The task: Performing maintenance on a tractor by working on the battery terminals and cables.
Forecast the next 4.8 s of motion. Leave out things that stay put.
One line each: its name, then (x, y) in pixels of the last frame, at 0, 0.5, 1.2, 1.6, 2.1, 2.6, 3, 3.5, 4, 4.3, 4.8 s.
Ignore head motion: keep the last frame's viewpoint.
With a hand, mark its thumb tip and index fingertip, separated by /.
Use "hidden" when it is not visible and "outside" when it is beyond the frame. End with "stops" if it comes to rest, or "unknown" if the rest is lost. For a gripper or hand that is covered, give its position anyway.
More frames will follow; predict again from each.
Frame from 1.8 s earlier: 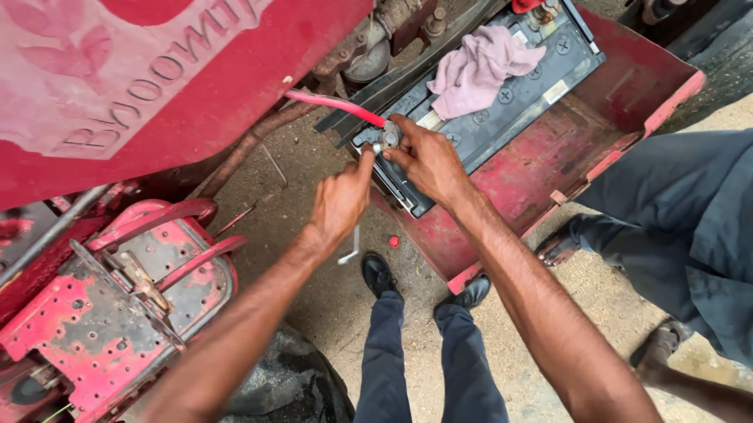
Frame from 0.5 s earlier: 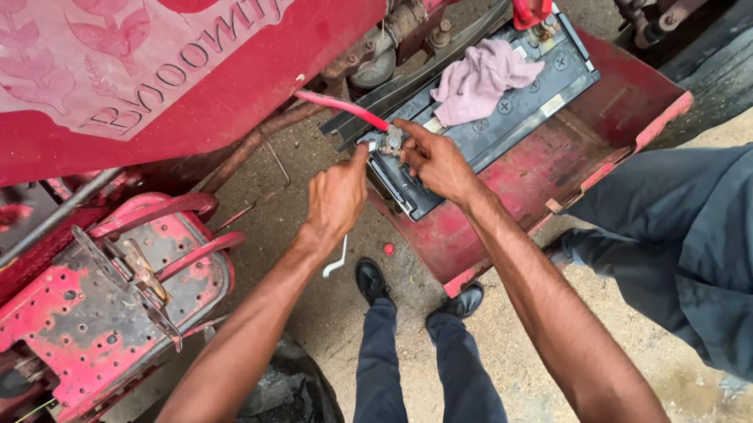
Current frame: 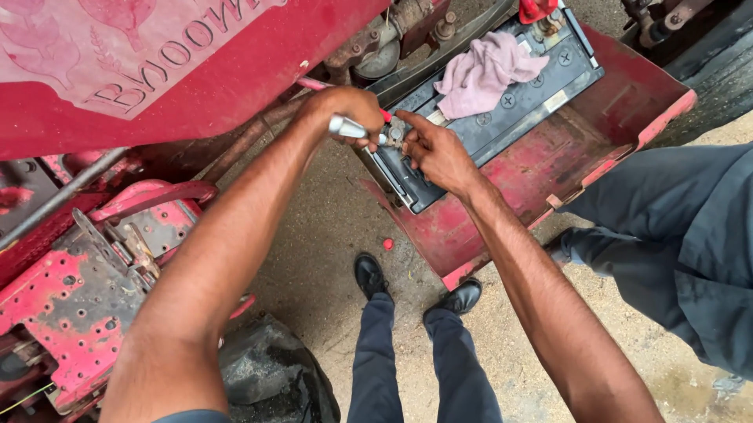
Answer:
silver offset ring spanner: (356, 133) (362, 193) (346, 208) (353, 151) (368, 208) (348, 211) (361, 156) (355, 205) (355, 153) (366, 142) (359, 206)
left hand: (371, 139)/(370, 145) (373, 151)/(375, 147) (358, 157)/(361, 146) (370, 137)/(368, 138) (369, 159)/(371, 150) (357, 155)/(361, 145) (369, 140)/(367, 145) (364, 167)/(369, 147) (371, 129)/(369, 132) (372, 142)/(368, 149) (367, 155)/(371, 147)

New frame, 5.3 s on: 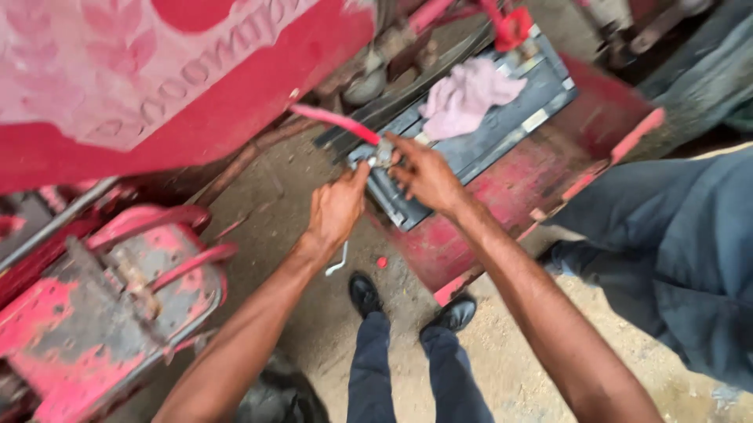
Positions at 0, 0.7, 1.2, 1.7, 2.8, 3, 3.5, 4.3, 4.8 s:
silver offset ring spanner: (349, 221) (371, 237) (391, 237) (408, 236) (347, 185) (342, 206) (341, 227) (350, 187) (343, 205)
left hand: (356, 184)/(359, 173) (362, 179)/(356, 173) (359, 173)/(360, 162) (358, 170)/(359, 161) (369, 156)/(364, 167) (366, 158)/(363, 170) (356, 171)/(356, 169) (362, 148)/(360, 156) (366, 150)/(361, 157)
right hand: (394, 173)/(385, 135) (365, 230)/(358, 223) (396, 223)/(403, 195) (407, 210)/(393, 203) (361, 177)/(357, 167) (351, 198)/(342, 193) (352, 215)/(341, 224) (357, 173)/(349, 161) (348, 196)/(339, 205)

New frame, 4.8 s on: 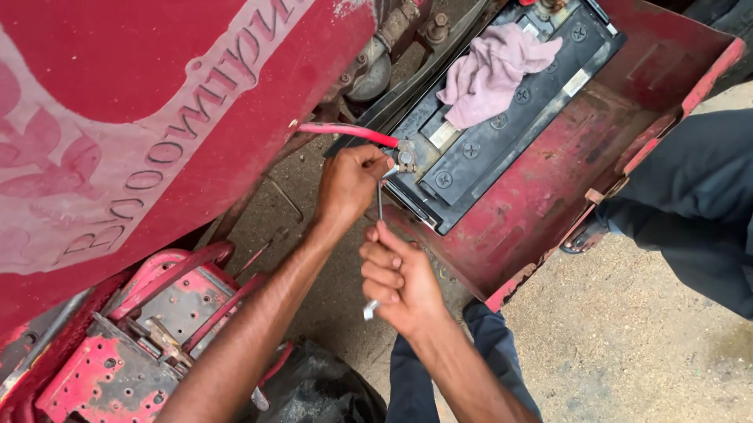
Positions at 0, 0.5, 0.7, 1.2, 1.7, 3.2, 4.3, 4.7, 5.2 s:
silver offset ring spanner: (381, 229) (375, 235) (375, 229) (381, 227) (388, 190) (360, 251) (386, 224) (388, 238) (382, 238)
left hand: (392, 160)/(387, 168) (384, 171)/(385, 159) (379, 173)/(384, 154) (391, 164)/(388, 156) (390, 168)/(388, 175) (373, 187)/(374, 178) (388, 171)/(388, 160) (392, 183)/(386, 164) (382, 189)/(382, 161)
right hand: (387, 223)/(381, 236) (381, 229)/(370, 251) (383, 221)/(373, 246) (389, 224)/(374, 239) (412, 185)/(401, 170) (414, 229)/(408, 221) (421, 160)/(409, 117) stops

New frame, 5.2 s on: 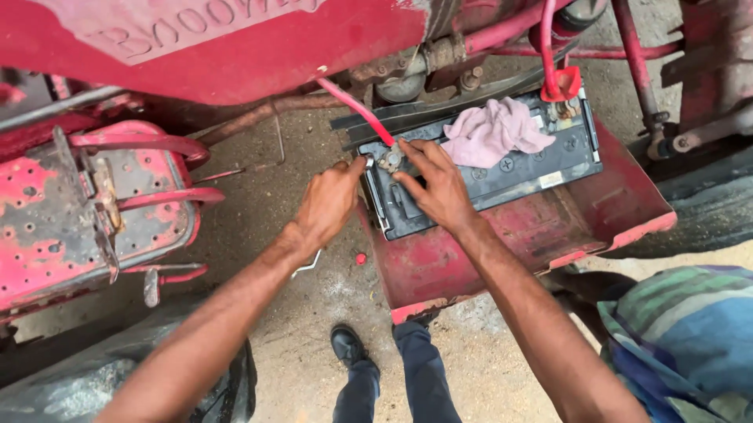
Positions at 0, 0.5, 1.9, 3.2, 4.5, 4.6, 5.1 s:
silver offset ring spanner: (328, 221) (340, 183) (346, 180) (341, 219) (441, 312) (441, 314) (432, 322)
pink cloth rag: (494, 133) (494, 133) (494, 133) (494, 133) (313, 93) (312, 93) (304, 84)
left hand: (351, 181)/(364, 159) (362, 169)/(362, 173) (362, 168)/(368, 163) (353, 177)/(357, 164) (435, 253)/(432, 252) (435, 256)/(432, 255) (430, 267)/(424, 264)
right hand: (396, 178)/(403, 139) (403, 176)/(401, 141) (398, 178)/(396, 144) (402, 175)/(402, 140) (319, 105)/(325, 88) (313, 101)/(321, 87) (300, 98)/(311, 79)

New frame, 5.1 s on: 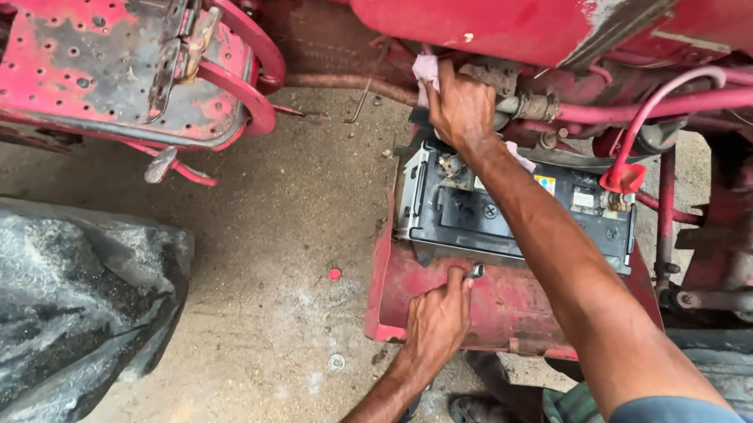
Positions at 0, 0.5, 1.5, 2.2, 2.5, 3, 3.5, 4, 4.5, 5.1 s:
silver offset ring spanner: (444, 333) (444, 331) (485, 282) (488, 259) (490, 257) (465, 261) stops
left hand: (467, 279)/(459, 275) (469, 275)/(460, 272) (519, 224)/(520, 211) (523, 221)/(515, 218) (522, 220)/(515, 218) (501, 222)/(489, 219) (503, 219)/(485, 220) stops
right hand: (423, 80)/(440, 71) (427, 78)/(442, 71) (430, 86)/(442, 58) (430, 86)/(444, 52) (430, 84)/(444, 50) (426, 88)/(439, 60) stops

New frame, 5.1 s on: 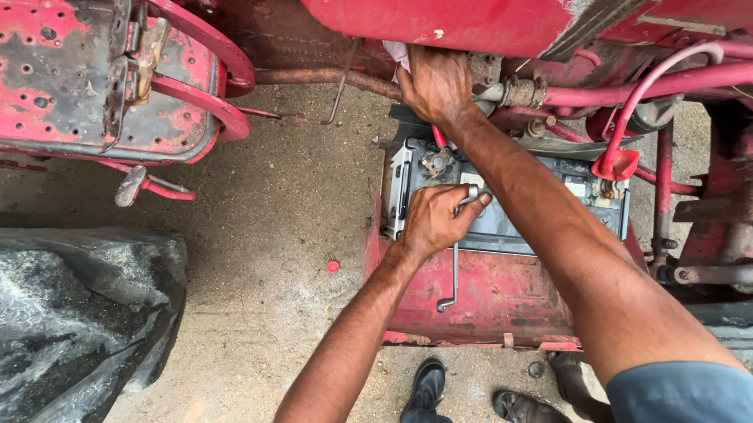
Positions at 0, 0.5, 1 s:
pink cloth rag: (397, 54) (400, 65) (442, 112)
left hand: (488, 200)/(466, 209) (488, 197)/(465, 206) (488, 193)/(476, 193)
right hand: (403, 71)/(413, 37) (398, 66)/(410, 33) (458, 110)/(448, 82)

